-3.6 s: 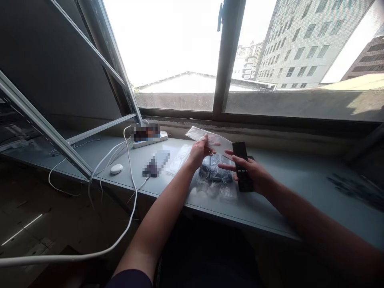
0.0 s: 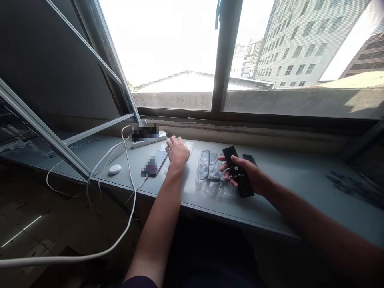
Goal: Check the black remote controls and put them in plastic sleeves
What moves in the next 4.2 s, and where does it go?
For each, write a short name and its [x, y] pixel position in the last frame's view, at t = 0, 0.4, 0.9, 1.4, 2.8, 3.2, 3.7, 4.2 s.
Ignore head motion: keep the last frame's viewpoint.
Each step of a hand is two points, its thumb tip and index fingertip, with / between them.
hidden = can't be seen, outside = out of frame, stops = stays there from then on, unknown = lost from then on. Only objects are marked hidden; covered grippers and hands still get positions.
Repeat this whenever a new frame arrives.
black remote control: [238, 171] [237, 173] [236, 175] [237, 160] [236, 157] [237, 156] [235, 158] [233, 158]
left hand: [186, 146]/[185, 139] [219, 144]/[221, 149] [225, 152]/[223, 158] [209, 139]/[213, 147] [211, 142]/[214, 150] [211, 143]/[215, 150] [213, 142]/[217, 150] [217, 141]/[221, 151]
right hand: [230, 156]/[221, 160] [233, 153]/[220, 161] [230, 156]/[219, 164] [235, 152]/[227, 155] [238, 151]/[230, 151] stops

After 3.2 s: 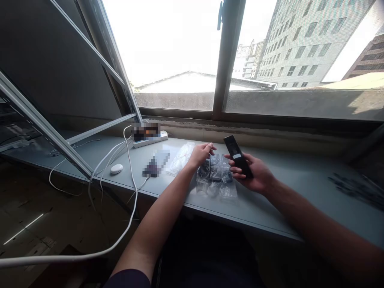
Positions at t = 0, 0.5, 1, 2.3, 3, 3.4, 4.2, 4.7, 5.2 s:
black remote control: [238, 157] [236, 159] [233, 159] [230, 159] [232, 156] [232, 154] [235, 155] [234, 152] [235, 170]
left hand: [212, 143]/[216, 151] [215, 143]/[218, 151] [218, 142]/[222, 151] [228, 164]/[233, 158] [225, 148]/[225, 149] [225, 148]/[225, 150] [230, 158]/[232, 152] [230, 156]/[230, 150] [222, 150]/[221, 150]
right hand: [237, 154]/[230, 153] [238, 154]/[229, 153] [238, 154]/[231, 154] [231, 160]/[229, 154] [236, 151]/[230, 156] [239, 150]/[233, 154] [233, 157]/[234, 152] [234, 154]/[235, 146] [235, 163]/[232, 161]

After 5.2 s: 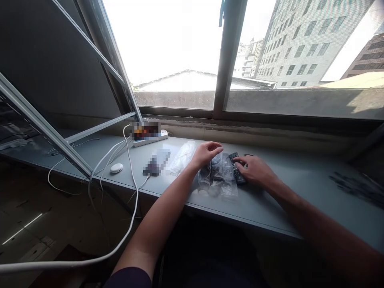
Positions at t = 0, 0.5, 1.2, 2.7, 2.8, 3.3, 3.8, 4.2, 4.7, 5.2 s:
black remote control: [227, 168] [227, 168] [227, 168] [227, 168] [227, 168] [232, 168] [239, 163] [229, 163] [228, 157] [229, 167]
clear plastic sleeve: [227, 175] [227, 175] [227, 175] [227, 175] [227, 175] [232, 171] [238, 163] [229, 163] [228, 157] [232, 170]
left hand: [223, 149]/[222, 149] [218, 150]/[217, 150] [214, 154]/[212, 152] [216, 149]/[216, 151] [215, 148]/[216, 150] [218, 151]/[219, 152] [220, 157]/[223, 145] [219, 144]/[211, 139] [221, 143]/[216, 145] [218, 142]/[217, 151]
right hand: [237, 162]/[233, 160] [234, 161]/[232, 157] [233, 161]/[233, 158] [229, 189]/[224, 173] [229, 190]/[224, 174] [234, 172]/[231, 172] [240, 160]/[235, 160] [235, 170]/[235, 174] [230, 160]/[227, 161] [225, 166]/[225, 173]

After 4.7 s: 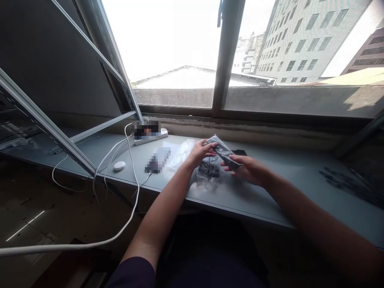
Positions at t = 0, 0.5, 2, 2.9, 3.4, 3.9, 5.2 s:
black remote control: [225, 154] [226, 164] [224, 161] [226, 162] [227, 163] [228, 164] [235, 162]
clear plastic sleeve: [225, 154] [229, 166] [218, 152] [216, 148] [213, 146] [210, 144] [213, 147]
left hand: [219, 141]/[214, 143] [217, 140]/[215, 149] [212, 136]/[209, 149] [217, 139]/[212, 153] [214, 137]/[211, 151] [213, 138]/[210, 151] [214, 138]/[218, 137]
right hand: [228, 157]/[224, 158] [222, 163]/[223, 169] [222, 162]/[222, 167] [222, 160]/[221, 164] [221, 162]/[220, 164] [221, 161]/[219, 163] [226, 155]/[220, 151]

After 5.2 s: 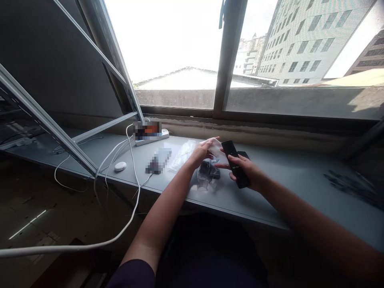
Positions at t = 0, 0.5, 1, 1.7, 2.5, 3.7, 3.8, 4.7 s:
black remote control: [236, 164] [235, 166] [237, 163] [242, 167] [242, 167] [239, 175] [238, 174] [232, 165]
clear plastic sleeve: [214, 148] [204, 145] [207, 139] [202, 145] [200, 151] [183, 155] [184, 157] [180, 156]
left hand: [215, 139]/[219, 138] [185, 133]/[192, 134] [214, 143]/[214, 142] [210, 142]/[202, 145] [208, 142]/[200, 145] [189, 146]/[187, 137] [189, 146]/[186, 138] [223, 144]/[223, 147]
right hand: [227, 156]/[221, 152] [225, 159]/[219, 155] [229, 157]/[224, 151] [235, 149]/[226, 148] [235, 153]/[221, 157] [227, 163]/[217, 165] [227, 162]/[217, 165] [230, 156]/[218, 159]

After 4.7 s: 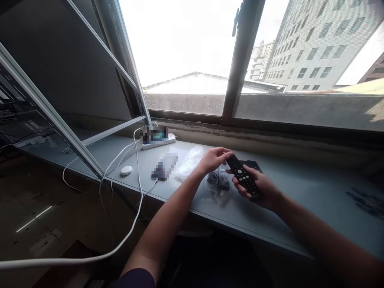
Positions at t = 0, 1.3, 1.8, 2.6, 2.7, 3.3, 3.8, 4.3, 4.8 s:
black remote control: [243, 176] [244, 171] [241, 173] [241, 172] [242, 174] [238, 174] [243, 173] [243, 168] [242, 174]
left hand: [234, 153]/[233, 155] [216, 145]/[218, 151] [218, 148]/[220, 154] [219, 149]/[221, 155] [220, 150]/[221, 156] [222, 153]/[220, 160] stops
right hand: [241, 166]/[228, 169] [244, 165]/[232, 162] [243, 166]/[232, 166] [241, 167]/[231, 166] [241, 167]/[231, 165] [241, 167]/[232, 166] [242, 169]/[233, 162] [237, 175]/[235, 167] [236, 178]/[237, 170]

